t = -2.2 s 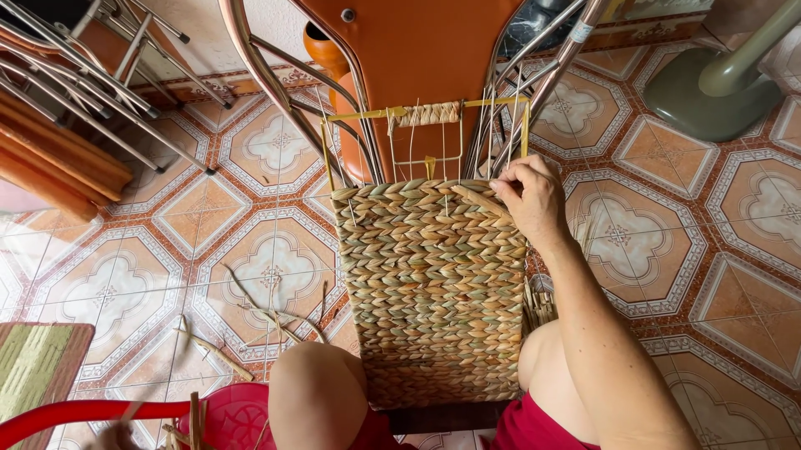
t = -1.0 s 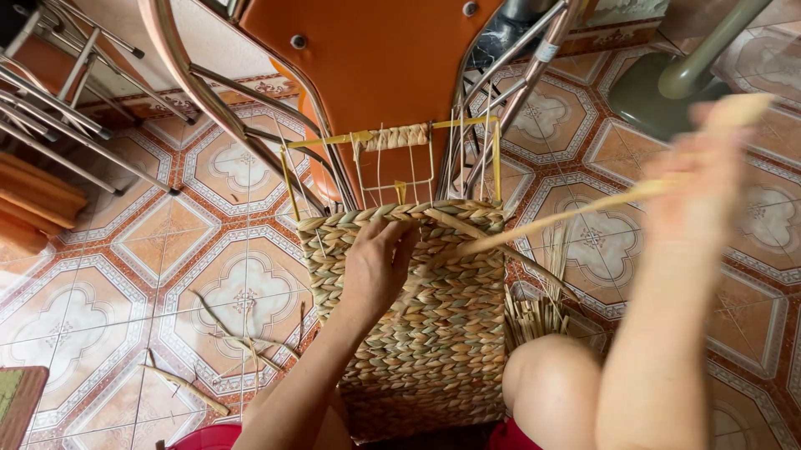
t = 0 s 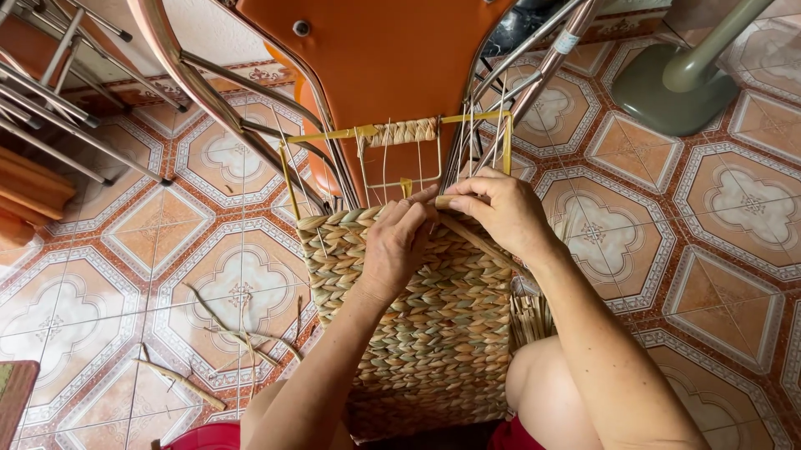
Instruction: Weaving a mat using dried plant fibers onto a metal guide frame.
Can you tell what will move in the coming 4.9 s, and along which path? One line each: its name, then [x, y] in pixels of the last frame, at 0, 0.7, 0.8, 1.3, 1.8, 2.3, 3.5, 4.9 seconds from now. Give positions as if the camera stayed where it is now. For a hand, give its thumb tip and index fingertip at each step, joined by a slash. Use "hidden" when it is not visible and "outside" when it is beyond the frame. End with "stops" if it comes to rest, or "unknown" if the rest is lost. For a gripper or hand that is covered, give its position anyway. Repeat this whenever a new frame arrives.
short brown fiber strand with dark tip: [491, 251] [491, 251] [454, 229] [498, 146] [556, 181] [510, 207] [560, 204] [492, 201]
long tan fiber strand: [453, 201] [458, 207] [463, 210] [468, 214] [500, 269] [505, 264] stops
left hand: [431, 219]/[427, 218] [432, 193]/[424, 190] [431, 192]/[428, 185] [445, 195]/[435, 197] [449, 190]/[439, 193] [438, 183]/[434, 181] [447, 192]/[439, 192] [452, 178]/[450, 172]
right hand: [453, 203]/[450, 192] [473, 201]/[477, 196] [466, 241]/[475, 223] [468, 192]/[471, 187] [466, 201]/[463, 195] [492, 211]/[521, 215] [484, 191]/[483, 195] [495, 198]/[502, 198]

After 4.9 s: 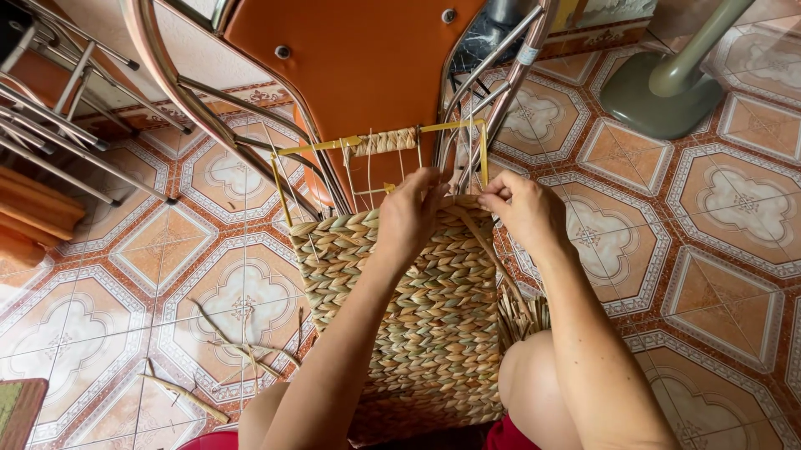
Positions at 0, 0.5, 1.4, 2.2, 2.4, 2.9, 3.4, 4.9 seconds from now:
short brown fiber strand with dark tip: [468, 200] [484, 197] [512, 193] [527, 198] [518, 200] [498, 206] [490, 206] [520, 221]
long tan fiber strand: [497, 260] [472, 210] [501, 260] [501, 264] [473, 210] [589, 162] [567, 41] [668, 155]
left hand: [439, 182]/[438, 177] [453, 181]/[454, 183] [471, 189]/[477, 182] [464, 178]/[459, 173] [471, 186]/[464, 181] [476, 194]/[464, 203] [472, 183]/[470, 184] [495, 187]/[482, 182]
right hand: [485, 201]/[491, 201] [487, 216]/[488, 215] [502, 201]/[504, 178] [482, 229]/[491, 210] [485, 219]/[490, 211] [507, 187]/[509, 192] [490, 165]/[486, 159] [605, 148]/[568, 156]

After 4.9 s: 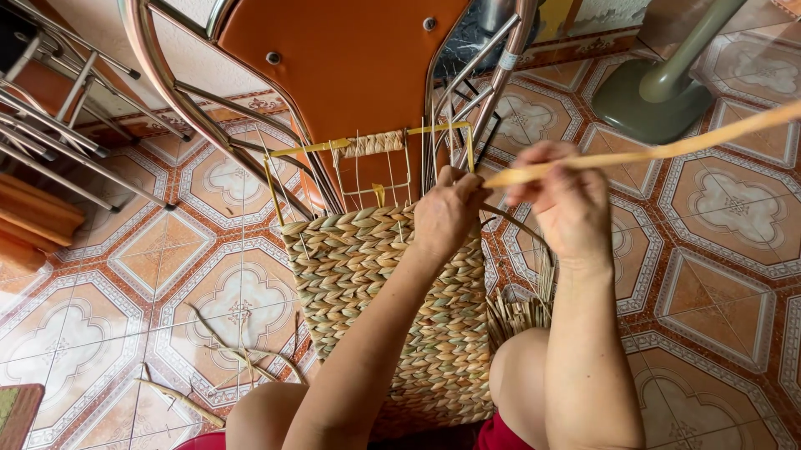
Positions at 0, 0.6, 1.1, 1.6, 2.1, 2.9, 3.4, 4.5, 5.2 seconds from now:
short brown fiber strand with dark tip: [513, 221] [485, 219] hidden hidden hidden [437, 241] [438, 235] [399, 167] [380, 197]
long tan fiber strand: [651, 154] [396, 222] [420, 252] [411, 247] [416, 253] [405, 171] [349, 224] [435, 212] [389, 294]
left hand: [488, 188]/[475, 184] [474, 182]/[468, 186] [469, 178]/[452, 175] [472, 177]/[439, 162] [438, 225]/[444, 197] [456, 175]/[450, 184] [415, 213]/[406, 174] [429, 202]/[425, 189] [411, 206]/[403, 198]
right hand: [589, 147]/[555, 156] [485, 195]/[483, 194] [474, 192]/[466, 185] [463, 196]/[458, 184] [478, 201]/[476, 187] [472, 183]/[467, 180] [460, 192]/[445, 188] [441, 190]/[440, 185] [441, 194]/[433, 192]

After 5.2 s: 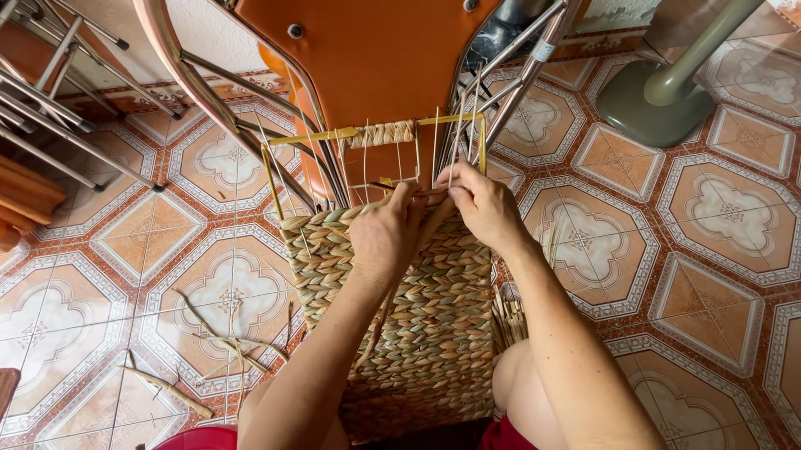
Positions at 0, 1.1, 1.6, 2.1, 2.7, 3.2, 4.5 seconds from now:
long tan fiber strand: [396, 288] [400, 278] [404, 278] [402, 279] [404, 271] [399, 285] [418, 212]
pale green fiber strand: hidden hidden hidden hidden [308, 279] [336, 264] [298, 296]
right hand: [452, 187]/[444, 185] [453, 182]/[455, 184] [456, 184]/[458, 184] [455, 182]/[458, 183] [454, 181]/[455, 179] [465, 188]/[467, 183] [437, 198]/[432, 186]

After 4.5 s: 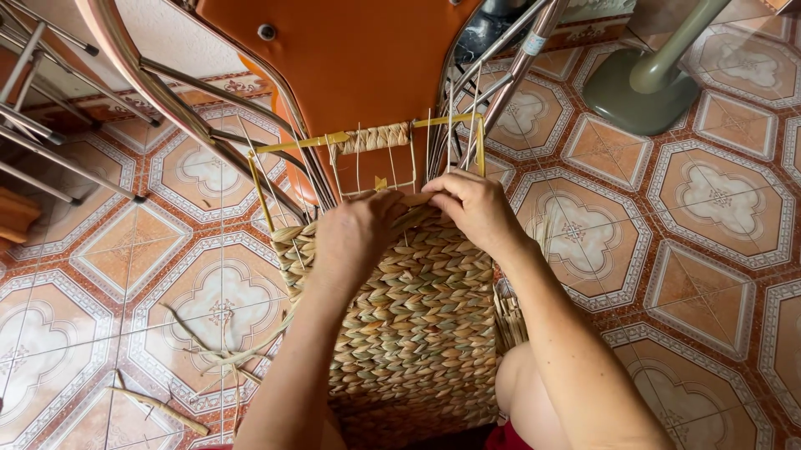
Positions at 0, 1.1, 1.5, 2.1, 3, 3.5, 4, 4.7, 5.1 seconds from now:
long tan fiber strand: [413, 217] [401, 178] [326, 212] [291, 242] [276, 258] [416, 168] [409, 225] [399, 214] [330, 155]
pale green fiber strand: [290, 312] [326, 305] [405, 241] [405, 241] [305, 227] [350, 252] [290, 253] [292, 254] [264, 290]
left hand: [401, 206]/[396, 199] [438, 187]/[434, 189] [391, 203]/[382, 182] [409, 219]/[404, 204] [395, 219]/[391, 191] [419, 206]/[411, 196] [391, 209]/[387, 200] [390, 224]/[382, 205] [378, 199]/[365, 197]
right hand: [432, 201]/[427, 189] [454, 180]/[450, 174] [433, 194]/[424, 187] [441, 182]/[441, 176] [424, 183]/[426, 178] [431, 189]/[430, 179] [418, 196]/[413, 192] [431, 186]/[425, 187] [401, 189]/[404, 190]

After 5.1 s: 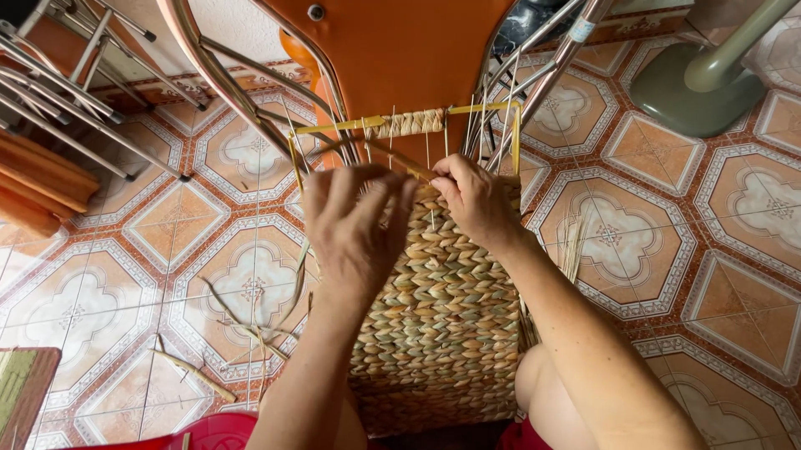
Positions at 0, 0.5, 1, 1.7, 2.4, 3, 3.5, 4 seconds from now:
long tan fiber strand: [369, 143] [451, 138] [460, 216] [307, 264] [425, 204] [296, 235] hidden hidden
pale green fiber strand: [302, 265] [429, 207] [432, 211] [388, 273] [317, 285] [277, 177] [302, 147] [328, 155]
left hand: [414, 185]/[402, 183] [436, 191]/[428, 185] [433, 191]/[428, 186] [392, 198]/[376, 196] [420, 207]/[407, 203] [408, 212]/[390, 195] [414, 191]/[409, 174] [411, 181]/[401, 188]
right hand: [434, 180]/[438, 181] [450, 178]/[452, 171] [452, 179]/[450, 169] [429, 186]/[424, 183] [444, 189]/[439, 183] [422, 187]/[425, 178] [434, 186]/[438, 181] [434, 185]/[437, 180]

